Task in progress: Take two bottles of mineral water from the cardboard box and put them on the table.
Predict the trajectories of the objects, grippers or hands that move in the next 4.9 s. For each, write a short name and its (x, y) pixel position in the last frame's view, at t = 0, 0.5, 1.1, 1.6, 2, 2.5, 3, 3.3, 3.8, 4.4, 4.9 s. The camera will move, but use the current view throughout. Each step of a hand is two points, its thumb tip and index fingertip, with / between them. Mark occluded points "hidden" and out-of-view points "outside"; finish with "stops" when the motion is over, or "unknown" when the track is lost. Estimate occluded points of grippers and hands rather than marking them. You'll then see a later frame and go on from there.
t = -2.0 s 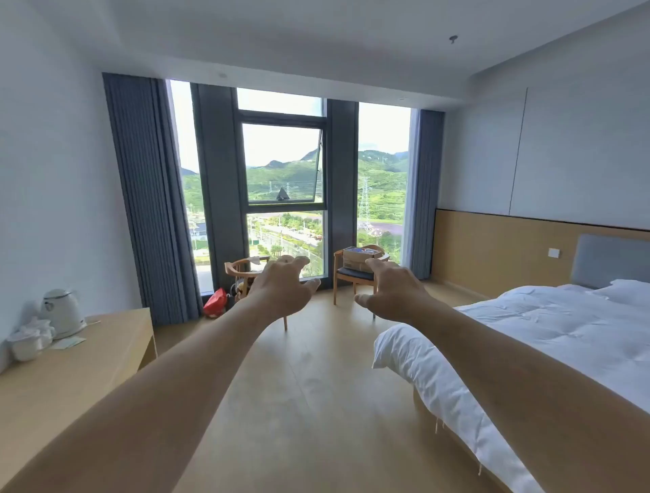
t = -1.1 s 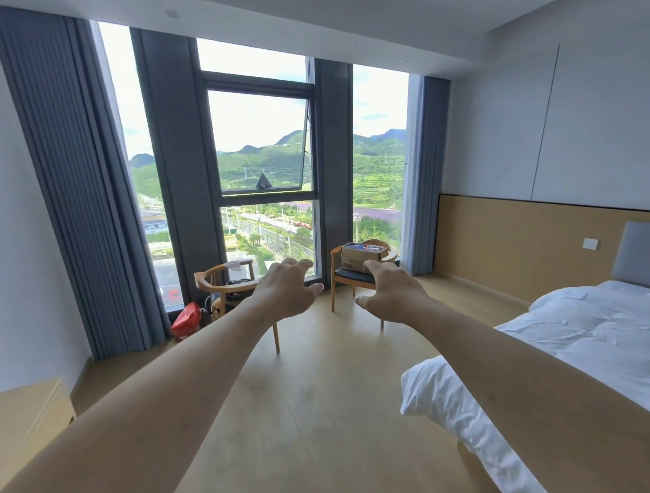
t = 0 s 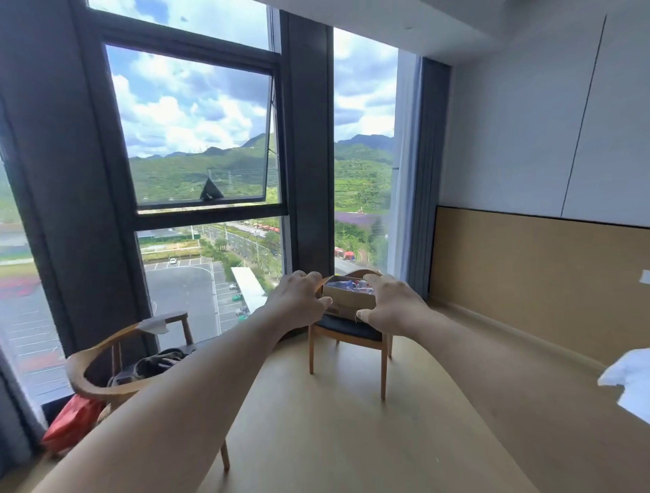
blue-capped water bottle: hidden hidden hidden (340, 285) (340, 285) (340, 285) (340, 285) (342, 286) (340, 271) (322, 232) (299, 218)
blue-capped water bottle: hidden hidden hidden hidden hidden hidden (340, 281) (342, 282) (344, 268) (335, 240) (311, 227)
left hand: (329, 297)/(319, 278) (328, 256)/(323, 245) (342, 230)/(337, 223) (343, 240)/(341, 236) (342, 252)/(341, 252) (340, 274)/(339, 272) (338, 289)/(342, 284) (338, 289)/(342, 283) (338, 274)/(339, 270) (325, 229)/(325, 232) (306, 216)/(301, 218)
right hand: (354, 312)/(363, 282) (343, 264)/(349, 249) (351, 235)/(356, 225) (349, 242)/(352, 238) (344, 254)/(349, 251) (345, 272)/(349, 272) (342, 281)/(346, 284) (342, 281)/(347, 284) (342, 266)/(347, 270) (336, 223)/(337, 230) (305, 216)/(306, 216)

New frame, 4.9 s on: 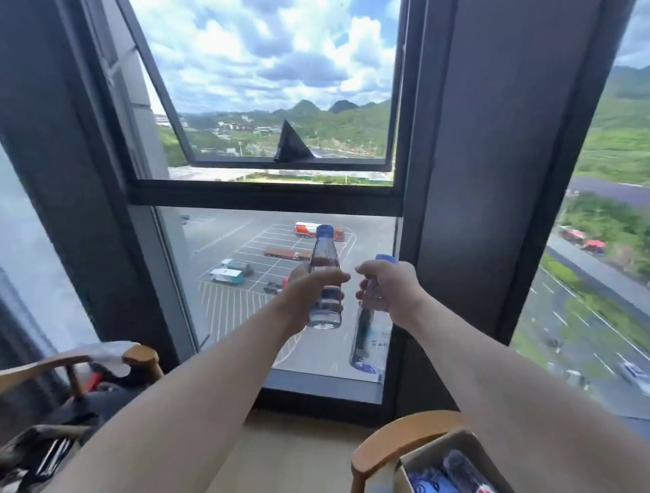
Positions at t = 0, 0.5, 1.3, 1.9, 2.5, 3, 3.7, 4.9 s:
blue-capped water bottle: (325, 280) outside hidden hidden hidden hidden hidden hidden
blue-capped water bottle: (373, 317) (95, 370) hidden hidden hidden hidden hidden hidden
left hand: (352, 279)/(341, 274) outside unknown
right hand: (357, 273)/(363, 275) (35, 316)/(59, 299) unknown

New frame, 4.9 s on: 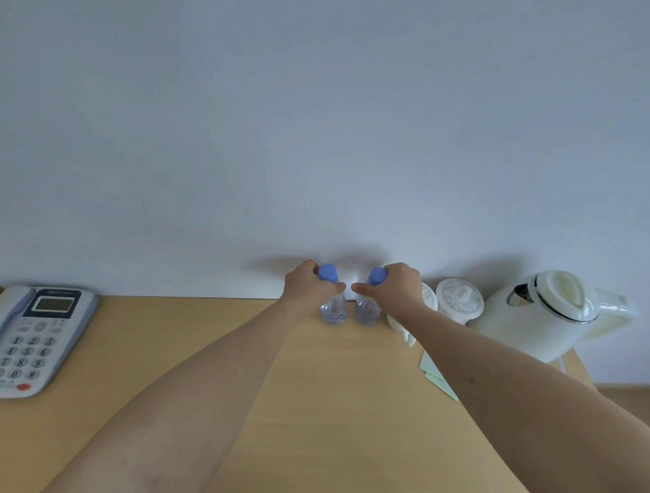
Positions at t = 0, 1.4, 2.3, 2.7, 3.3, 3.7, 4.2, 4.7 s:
blue-capped water bottle: (331, 298) (349, 294) hidden hidden hidden hidden hidden hidden
blue-capped water bottle: (370, 300) (381, 335) hidden hidden hidden hidden hidden hidden
left hand: (342, 284)/(323, 281) (452, 271)/(432, 245) unknown
right hand: (355, 286)/(384, 289) (488, 309)/(497, 272) unknown

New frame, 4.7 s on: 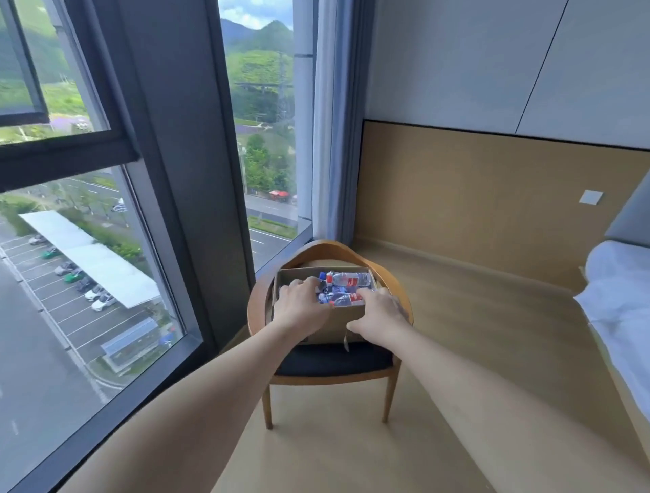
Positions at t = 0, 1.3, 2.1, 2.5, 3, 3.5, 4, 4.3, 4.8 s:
red-capped water bottle: (347, 281) (347, 281) (354, 280) (345, 267) (317, 214) (295, 184) (286, 198) (264, 208) (214, 271)
red-capped water bottle: (345, 299) (345, 299) (345, 305) (342, 297) (340, 247) (327, 199) (311, 193) (283, 200) (222, 250)
left hand: (328, 302)/(318, 281) (343, 254)/(337, 250) (344, 283)/(340, 276) (341, 265)/(336, 264) (311, 200)/(306, 204) (283, 169)/(282, 175) (274, 174)/(286, 191) (267, 184)/(255, 197) (204, 235)/(189, 254)
right hand: (346, 321)/(357, 290) (348, 280)/(348, 276) (359, 310)/(348, 293) (353, 303)/(353, 296) (334, 248)/(336, 245) (323, 192)/(320, 198) (298, 183)/(296, 193) (275, 192)/(269, 197) (220, 244)/(197, 249)

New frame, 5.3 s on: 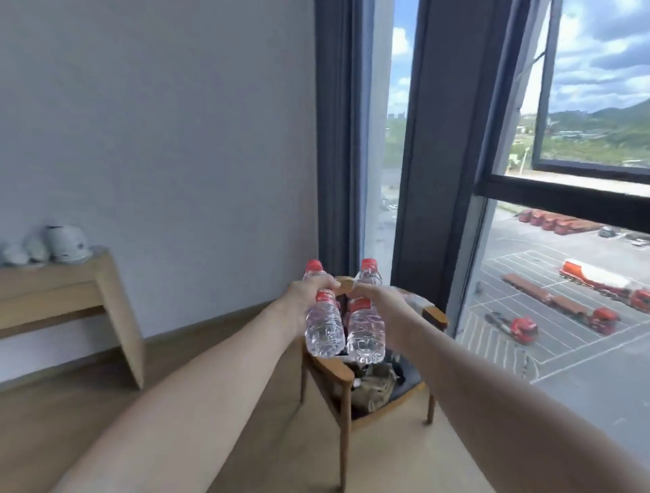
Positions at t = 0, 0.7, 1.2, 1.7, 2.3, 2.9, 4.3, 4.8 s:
red-capped water bottle: (322, 313) (59, 302) outside outside outside outside outside outside
red-capped water bottle: (366, 314) (107, 287) (5, 270) outside outside outside outside outside
left hand: (341, 291)/(337, 292) (78, 278)/(71, 287) outside outside outside outside outside outside
right hand: (347, 297)/(344, 295) (84, 286)/(92, 285) outside outside outside outside outside outside

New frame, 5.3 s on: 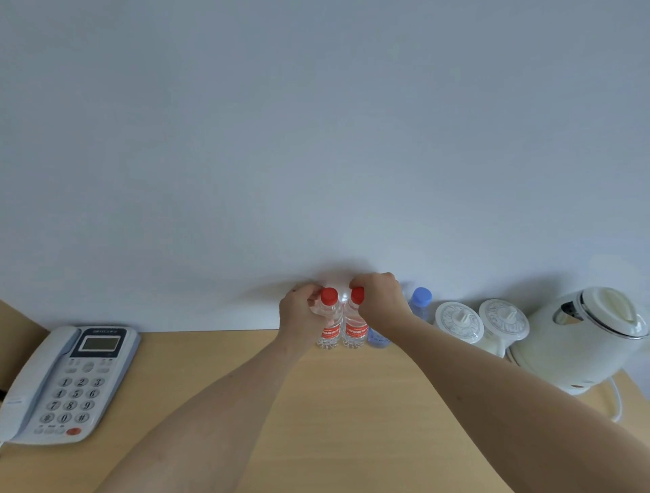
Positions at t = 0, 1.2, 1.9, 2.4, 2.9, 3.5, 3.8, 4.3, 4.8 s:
left hand: (332, 318)/(327, 294) (569, 359)/(570, 308) unknown
right hand: (373, 296)/(353, 287) (580, 389)/(596, 338) unknown

